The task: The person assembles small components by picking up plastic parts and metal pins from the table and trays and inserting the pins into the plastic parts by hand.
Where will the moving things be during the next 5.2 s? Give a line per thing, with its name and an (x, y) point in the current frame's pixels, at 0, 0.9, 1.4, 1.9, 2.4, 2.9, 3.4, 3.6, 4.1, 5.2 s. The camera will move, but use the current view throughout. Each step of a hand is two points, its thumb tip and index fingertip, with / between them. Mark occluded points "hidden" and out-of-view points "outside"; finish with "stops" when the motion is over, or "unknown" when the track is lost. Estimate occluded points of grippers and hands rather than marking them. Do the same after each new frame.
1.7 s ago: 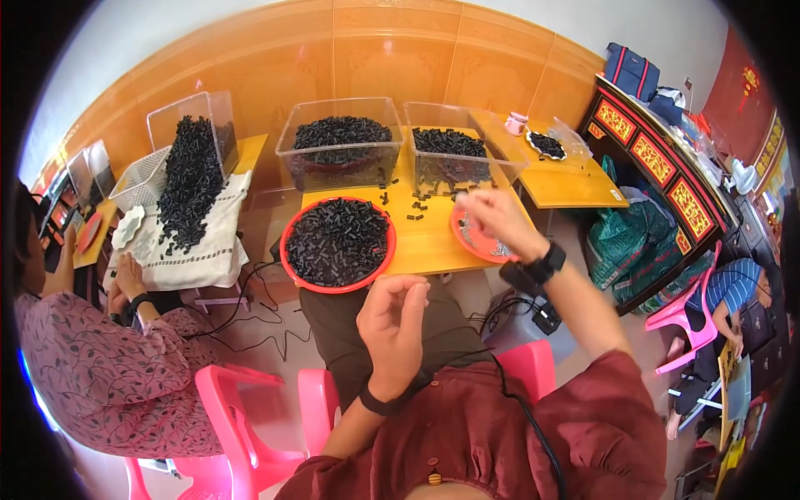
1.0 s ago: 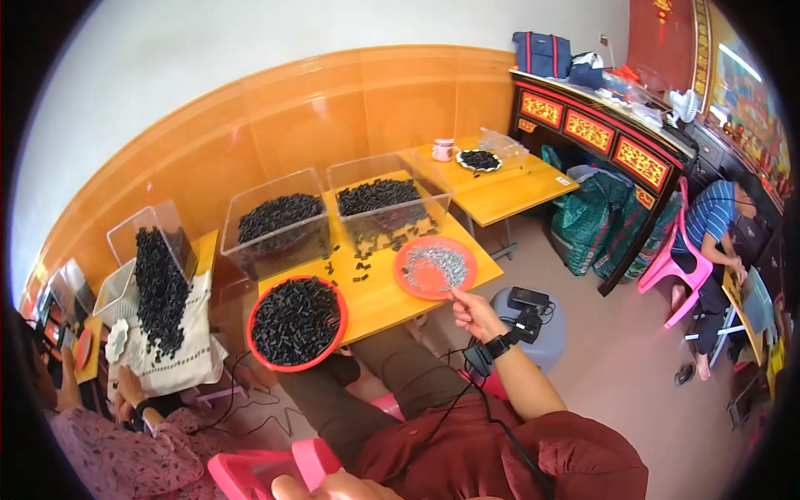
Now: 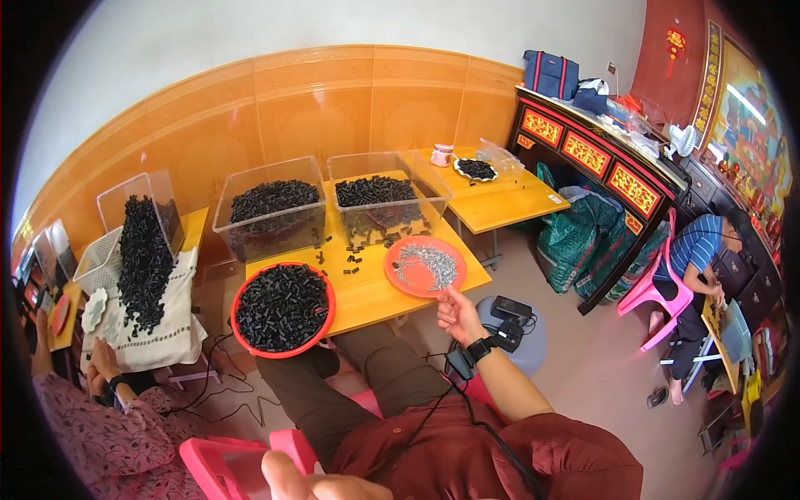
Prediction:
left hand: outside/(300, 462) outside outside/(442, 487) outside/(395, 493) (474, 434)/(445, 430) (378, 357)/(381, 379) (368, 342)/(368, 346) (366, 331)/(359, 321) (389, 313)/(386, 305) (373, 316)/(374, 313)
right hand: (450, 286)/(441, 299) (456, 282)/(445, 295) (457, 280)/(446, 292) (449, 284)/(436, 295) (440, 291)/(430, 303) (363, 276)/(364, 270) (346, 279)/(350, 277) (356, 304)/(361, 304) (391, 300)/(392, 307) (425, 268)/(425, 268)

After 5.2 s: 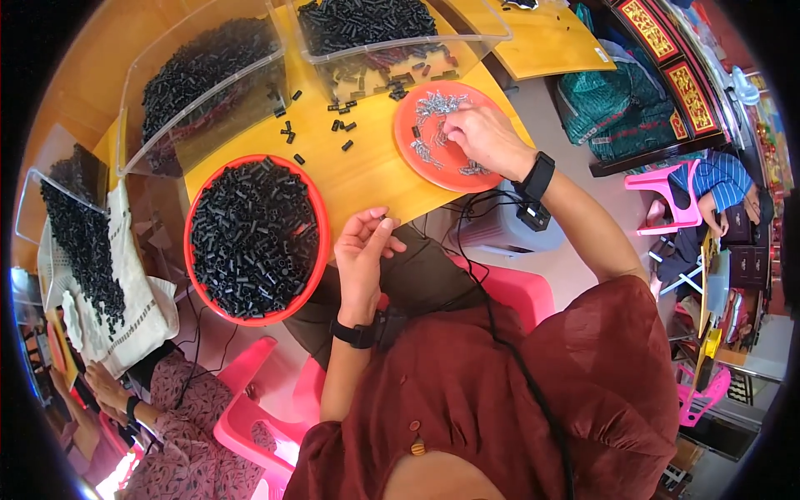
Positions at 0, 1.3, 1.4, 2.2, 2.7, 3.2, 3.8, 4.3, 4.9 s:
small black plastic part: hidden (384, 214) (382, 213) (386, 212) (398, 223) (393, 217) (387, 210) (394, 212) (395, 212)
left hand: (386, 222)/(385, 212) (373, 214)/(376, 206) (373, 214)/(377, 206) (377, 215)/(381, 206) (388, 217)/(385, 205) (375, 216)/(377, 208) (370, 216)/(372, 208) (377, 216)/(380, 209) unknown
right hand: (456, 135)/(454, 132) (399, 220)/(401, 214) (398, 220)/(399, 213) (404, 212)/(399, 197) (406, 223)/(392, 205) (397, 224)/(402, 214) (350, 190)/(363, 176) (306, 117)/(301, 98) (312, 119)/(310, 112)

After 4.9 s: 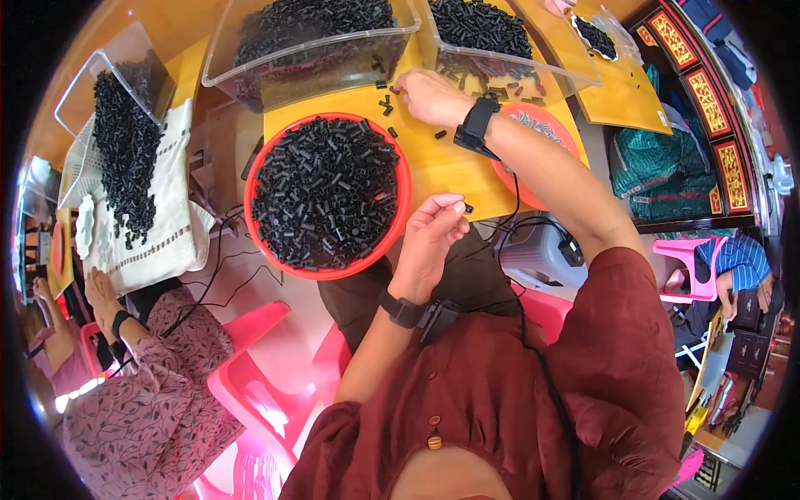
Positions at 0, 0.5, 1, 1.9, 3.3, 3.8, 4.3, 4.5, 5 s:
small black plastic part: hidden hidden hidden hidden hidden (464, 164) (468, 209) (471, 213) (480, 220)
handful of small black plastic parts: (385, 105) (385, 105) (383, 104) hidden (436, 115) stops
right hand: (406, 103)/(404, 96) (397, 97)/(386, 91) (399, 104)/(387, 99) (423, 149)/(419, 143) (440, 162)/(440, 157) (472, 174)/(477, 169) (478, 221)/(483, 219) (481, 223)/(485, 219) (490, 230)/(493, 225)

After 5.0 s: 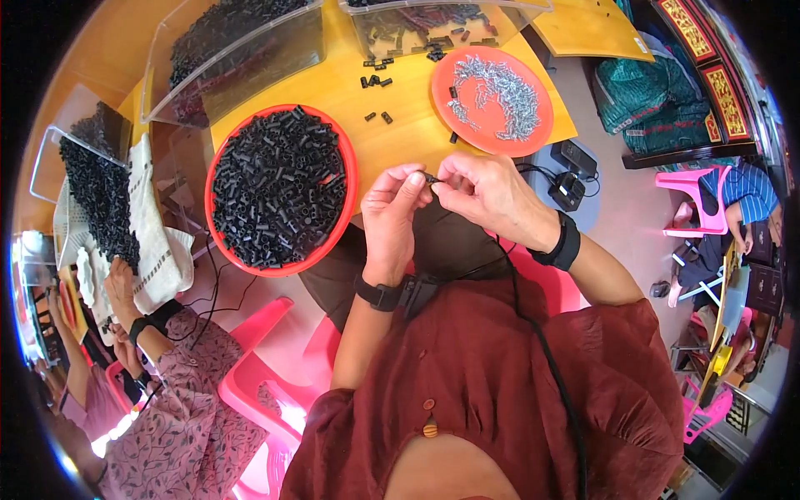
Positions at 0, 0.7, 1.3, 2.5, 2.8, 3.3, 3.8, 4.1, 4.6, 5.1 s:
small black plastic part: (428, 177) (436, 186) (440, 185) (441, 182) (442, 182) (439, 180) (436, 178) (445, 184) (443, 185) (431, 175)
small black plastic part: (435, 181) (439, 190) (444, 191) (444, 191) (446, 192) (445, 189) (443, 186) (450, 189) (449, 190) (434, 185)
left hand: (417, 178)/(418, 167) (426, 182)/(425, 176) (426, 182)/(433, 176) (431, 179)/(448, 184) (436, 182)/(449, 195) (447, 185)/(460, 200) (431, 177)/(447, 190) (434, 182)/(450, 189) (434, 179)/(450, 192) (422, 175)/(440, 183)
right hand: (447, 190)/(451, 184) (449, 197)/(454, 203) (454, 198)/(458, 205) (449, 204)/(443, 169) (454, 203)/(456, 170) (462, 211)/(474, 180) (447, 201)/(458, 172) (449, 199)/(460, 170) (448, 198)/(460, 173) (446, 196)/(439, 163)

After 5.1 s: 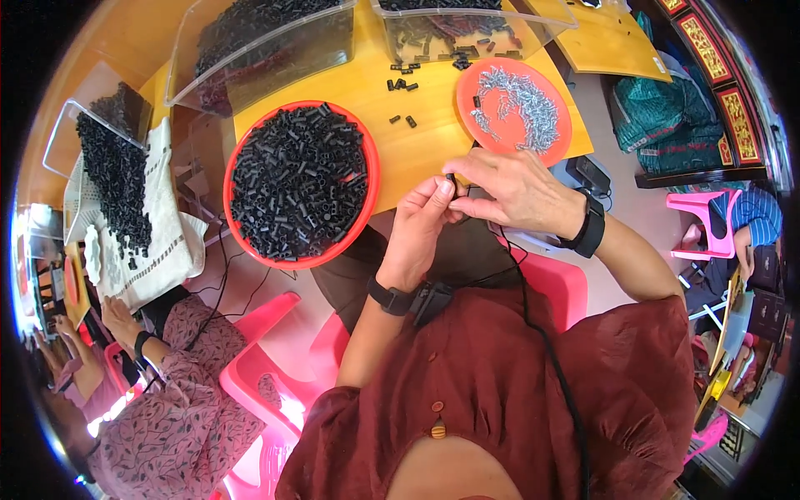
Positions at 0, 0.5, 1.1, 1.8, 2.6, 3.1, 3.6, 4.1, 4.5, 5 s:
small black plastic part: (451, 181) (449, 183) (440, 177) (435, 173) (443, 176) stops
small black plastic part: (454, 191) (452, 193) (445, 185) (441, 181) (447, 185) (448, 186) stops
left hand: (442, 180)/(460, 190) (437, 180)/(453, 183) (428, 183)/(439, 179) (424, 179)/(440, 175) (428, 179)/(446, 178) (430, 180)/(446, 181) (436, 180)/(451, 179) stops
right hand: (465, 202)/(460, 170) (467, 204)/(455, 174) (450, 202)/(457, 202) (446, 194)/(445, 195) (454, 201)/(459, 199) (457, 201)/(461, 200) (457, 199)/(465, 194) (455, 206)/(461, 201) stops

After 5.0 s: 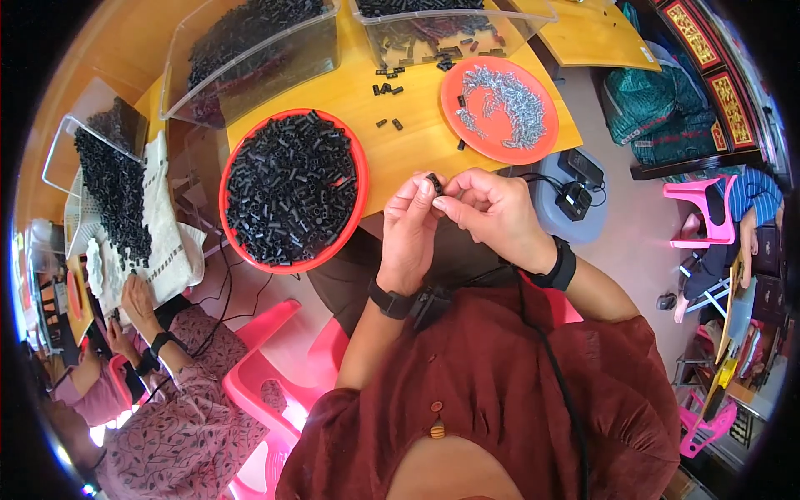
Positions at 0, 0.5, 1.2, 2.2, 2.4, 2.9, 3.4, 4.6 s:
small black plastic part: (432, 180) (432, 179) (437, 179) (438, 179) (440, 181) (446, 181) (444, 182) (454, 190)
small black plastic part: (439, 189) (436, 189) (441, 186) (444, 189) (446, 191) (448, 191) (448, 192) (456, 195)
left hand: (425, 182)/(440, 180) (421, 179)/(438, 176) (426, 182)/(441, 179) (427, 182)/(444, 177) (428, 183)/(445, 178) (430, 183)/(451, 181) (438, 183)/(453, 191) (442, 185)/(454, 189)
right hand: (444, 206)/(451, 202) (444, 208)/(451, 199) (447, 203)/(456, 196) (451, 203)/(456, 190) (453, 203)/(455, 175) (454, 207)/(456, 173) (454, 207)/(458, 175) (457, 201)/(468, 174)

